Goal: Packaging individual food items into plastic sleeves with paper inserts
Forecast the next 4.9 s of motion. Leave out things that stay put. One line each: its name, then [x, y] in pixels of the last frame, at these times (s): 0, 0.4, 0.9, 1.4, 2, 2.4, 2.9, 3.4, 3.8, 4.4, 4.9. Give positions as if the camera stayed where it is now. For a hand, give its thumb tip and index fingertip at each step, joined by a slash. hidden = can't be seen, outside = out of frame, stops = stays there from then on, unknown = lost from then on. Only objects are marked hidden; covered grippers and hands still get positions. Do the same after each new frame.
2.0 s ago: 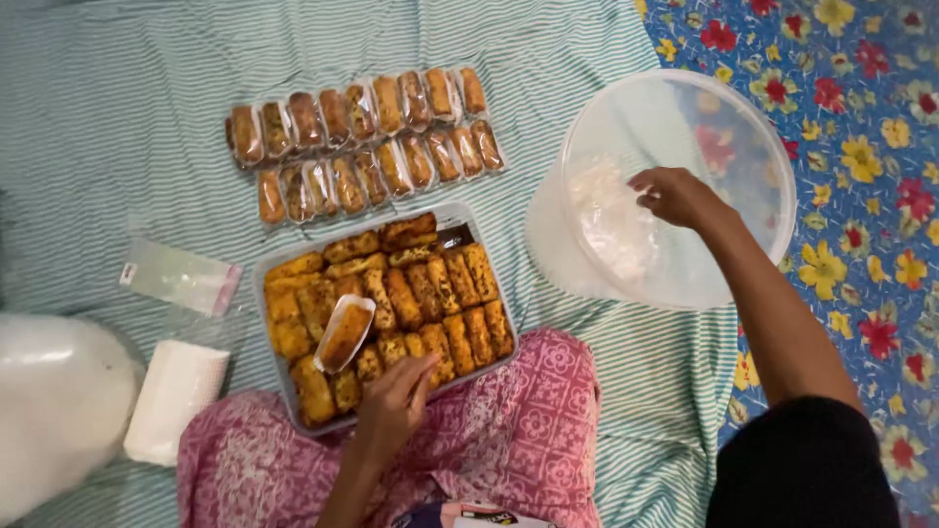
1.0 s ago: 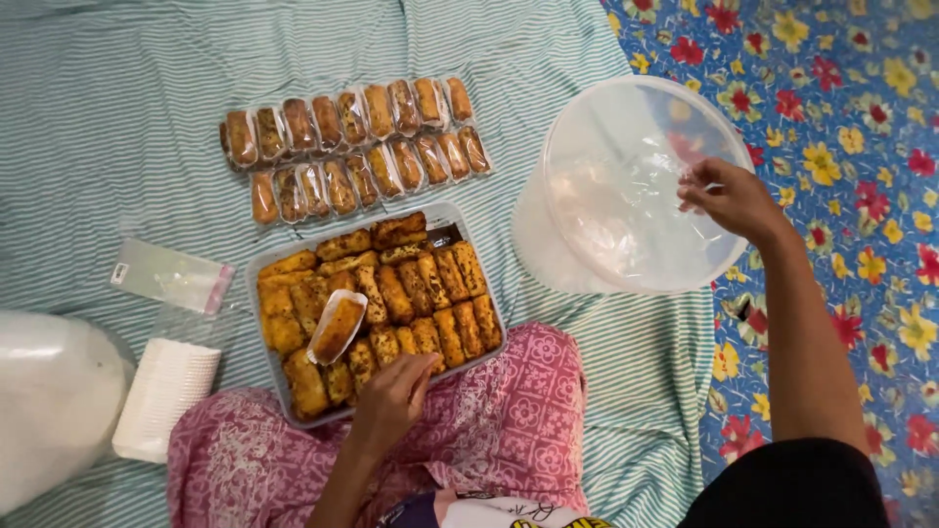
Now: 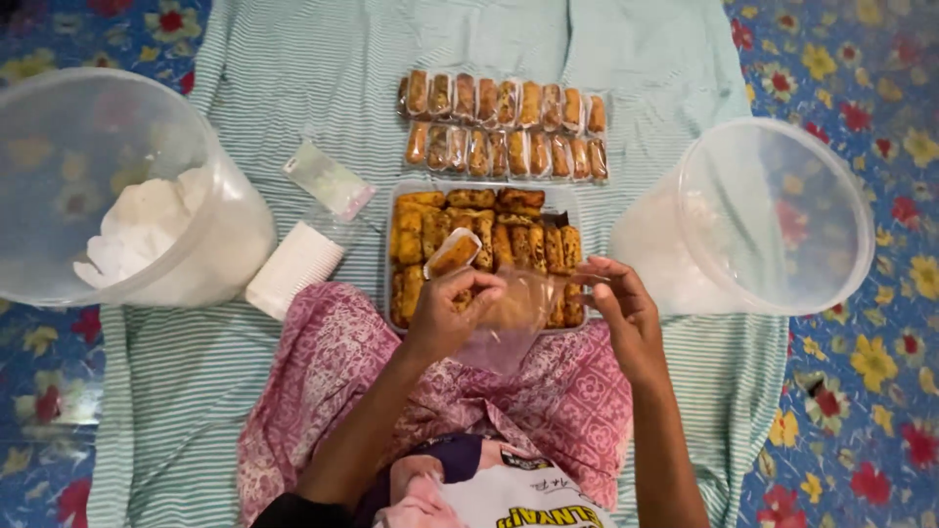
clear plastic sleeve: [506, 320] [484, 312] [482, 307] [488, 303] [473, 315] [479, 316] [509, 318] [519, 306] [548, 302] [556, 283] [555, 285]
left hand: [502, 291]/[504, 286] [477, 296]/[483, 290] [464, 291]/[467, 276] [482, 312]/[457, 298] [463, 324]/[451, 309] [454, 327]/[447, 307] [468, 323]/[460, 310] [501, 336]/[493, 314] [462, 281]/[458, 273] [463, 281]/[443, 229] [453, 269]/[447, 249]
right hand: [598, 284]/[593, 258] [524, 307]/[520, 303] [514, 316]/[507, 300] [492, 338]/[495, 310] [468, 364]/[470, 343] [522, 314]/[517, 304] [529, 315]/[502, 303] [529, 298]/[516, 278] [562, 291]/[550, 273] [575, 269]/[559, 250] [581, 269]/[557, 250]

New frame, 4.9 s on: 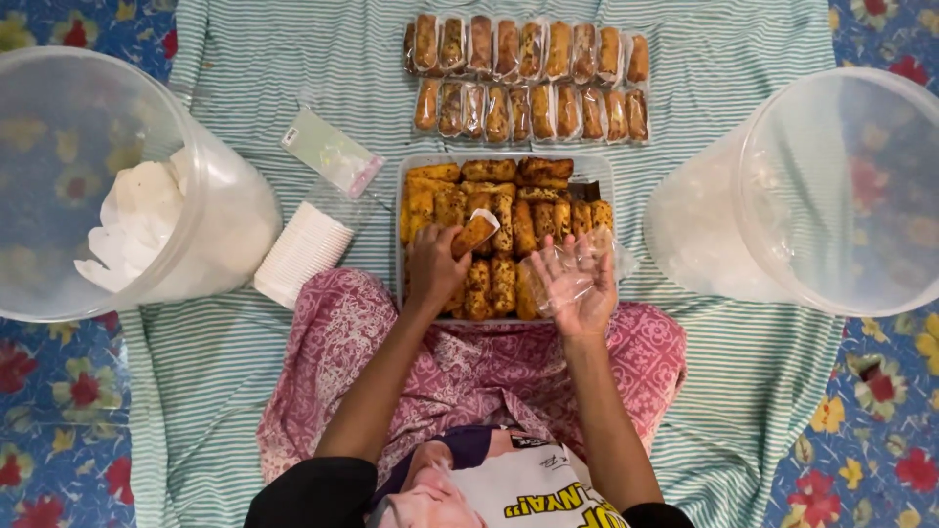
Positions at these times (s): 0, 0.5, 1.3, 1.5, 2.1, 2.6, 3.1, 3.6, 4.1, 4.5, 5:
clear plastic sleeve: [578, 271] [571, 277] [559, 287] [562, 276] [556, 271] [532, 283] [520, 287] [525, 281] [535, 281] stops
golden pastry roll in white paper liner: [472, 235] [491, 307] [501, 316] [513, 309] [515, 301] [519, 289] [524, 279] [528, 269] [537, 264] stops
left hand: [466, 251]/[459, 229] [479, 337]/[478, 301] [493, 335]/[492, 310] [504, 330]/[500, 311] [498, 335]/[481, 308] [503, 320]/[484, 299] [495, 311]/[477, 292] [506, 316]/[482, 292] [513, 305]/[488, 284] [519, 308]/[495, 288] [506, 311]/[492, 298]
right hand: [609, 254]/[582, 232] [605, 261]/[575, 239] [578, 277]/[548, 250] [580, 278]/[548, 249] [564, 272]/[538, 248] [540, 278]/[510, 264] [520, 290]/[480, 275] [581, 283]/[542, 246] [611, 287]/[561, 243] [571, 275]/[557, 248] [566, 286]/[545, 260]

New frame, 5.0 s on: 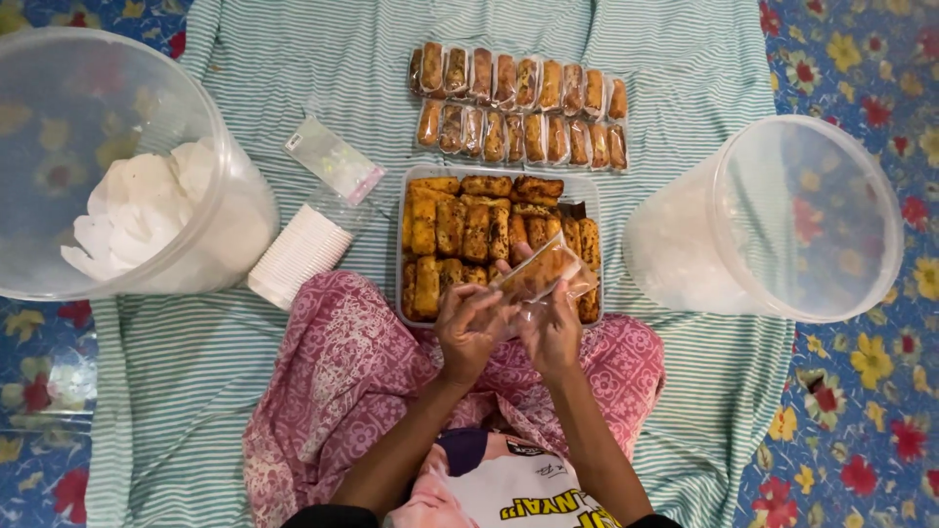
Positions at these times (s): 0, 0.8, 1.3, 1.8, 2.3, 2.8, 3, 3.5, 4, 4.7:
clear plastic sleeve: [541, 277] [532, 277] [531, 278] [538, 277] [533, 272] [516, 269] [517, 268] [513, 270] [512, 268] [502, 267]
golden pastry roll in white paper liner: [540, 270] [534, 271] [532, 270] [537, 268] [537, 260] [528, 252] [530, 251] [523, 255] [506, 264] [499, 264]
left hand: [511, 306]/[500, 293] [517, 301]/[493, 290] [511, 301]/[500, 301] [507, 296]/[498, 298] [499, 300]/[490, 278] [469, 290]/[447, 268] [452, 285]/[448, 276] [461, 282]/[462, 277] [499, 295]/[489, 256] [489, 295]/[483, 256]
right hand: [566, 285]/[546, 262] [564, 272]/[541, 249] [558, 277]/[537, 248] [542, 293]/[551, 264] [538, 290]/[549, 275] [522, 278]/[540, 264] [526, 276]/[542, 259] [519, 280]/[535, 263] [501, 287]/[516, 252] [544, 266]/[536, 271]

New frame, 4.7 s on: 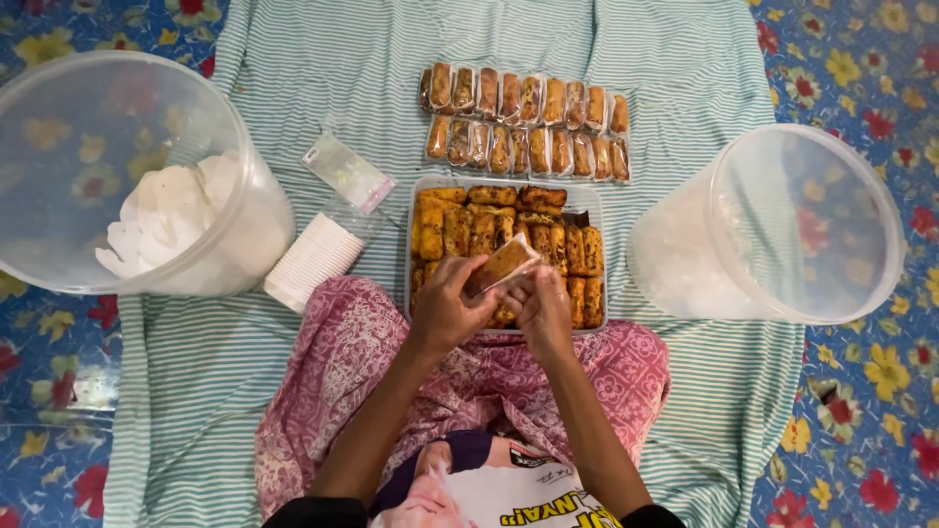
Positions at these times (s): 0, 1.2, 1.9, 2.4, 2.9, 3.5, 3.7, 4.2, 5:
clear plastic sleeve: [505, 268] [520, 282] [519, 278] [519, 280] [532, 297] stops
golden pastry roll in white paper liner: [502, 265] [519, 279] [519, 277] [518, 280] [532, 297] stops
left hand: [492, 295]/[487, 258] [503, 312]/[504, 274] [501, 315]/[506, 270] [502, 313]/[504, 269] [519, 335]/[523, 293] [503, 331]/[516, 297] [494, 325]/[512, 301] [481, 321]/[477, 307] [503, 331]/[494, 316]
right hand: [545, 267]/[537, 272] [558, 274]/[552, 272] [549, 272]/[549, 274] [537, 278]/[540, 271] [547, 279]/[530, 267] [571, 282]/[546, 279] [571, 280]/[549, 278] [572, 279]/[555, 275] [565, 274]/[547, 268]

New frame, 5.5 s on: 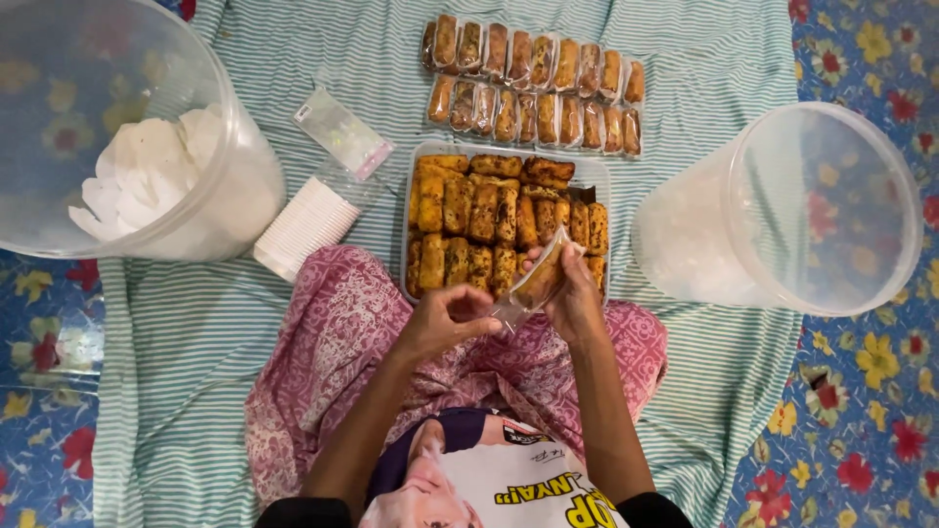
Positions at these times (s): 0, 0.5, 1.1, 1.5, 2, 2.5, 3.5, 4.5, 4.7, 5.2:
clear plastic sleeve: [536, 282] [540, 281] [533, 287] [521, 292] [513, 294] [506, 284] [505, 289] [517, 279] [516, 282] [528, 284]
golden pastry roll in white paper liner: [540, 276] [541, 278] [536, 283] [527, 286] [519, 286] [510, 278] [507, 283] [520, 274] [519, 276] [534, 277]
left hand: [496, 329]/[488, 302] [517, 322]/[510, 303] [483, 319]/[503, 301] [481, 331]/[493, 300] [487, 316]/[488, 295] [493, 316]/[490, 294] [487, 323]/[482, 299] [501, 315]/[498, 289] [505, 321]/[499, 291] [493, 323]/[494, 316]
right hand: [572, 246]/[550, 238] [549, 263]/[540, 251] [548, 262]/[537, 252] [544, 256]/[532, 250] [541, 255]/[528, 248] [531, 255]/[518, 247] [531, 248]/[520, 244] [543, 246]/[537, 241] [542, 252]/[527, 247] [553, 252]/[540, 248]

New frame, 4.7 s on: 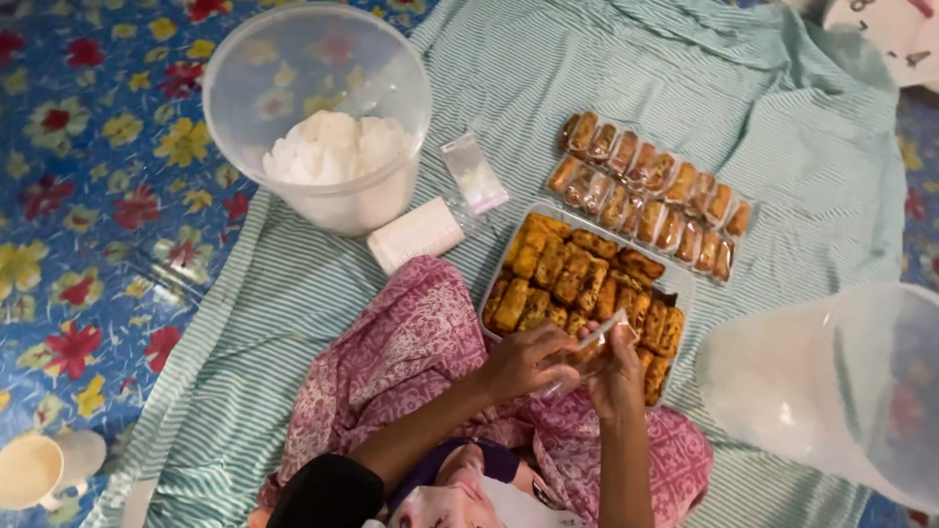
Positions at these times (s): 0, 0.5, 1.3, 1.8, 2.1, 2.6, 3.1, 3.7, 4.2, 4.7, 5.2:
clear plastic sleeve: [590, 348] [606, 350] [599, 350] [600, 343] [597, 343] [601, 338] [569, 348] [550, 358] [553, 356] [555, 351] [545, 336]
golden pastry roll in white paper liner: [594, 343] [613, 346] [602, 348] [605, 341] [604, 341] [609, 335] [572, 346] [550, 358] [553, 356] [555, 351] [545, 336]
left hand: [575, 375]/[578, 347] [565, 371]/[570, 365] [573, 391]/[562, 383] [560, 391]/[551, 329] [552, 378]/[556, 327] [525, 354]/[530, 351] [530, 349]/[547, 377] [526, 365]/[534, 346] [532, 362]/[539, 361] [533, 376]/[523, 329] [536, 364]/[530, 340]
right hand: [618, 331]/[604, 322] [635, 332]/[623, 325] [621, 332]/[604, 320] [630, 329]/[620, 316] [632, 327]/[616, 318] [625, 325]/[615, 315] [576, 342]/[578, 319] [552, 350]/[550, 333] [552, 344]/[548, 334] [549, 352]/[556, 332] [561, 360]/[570, 335]

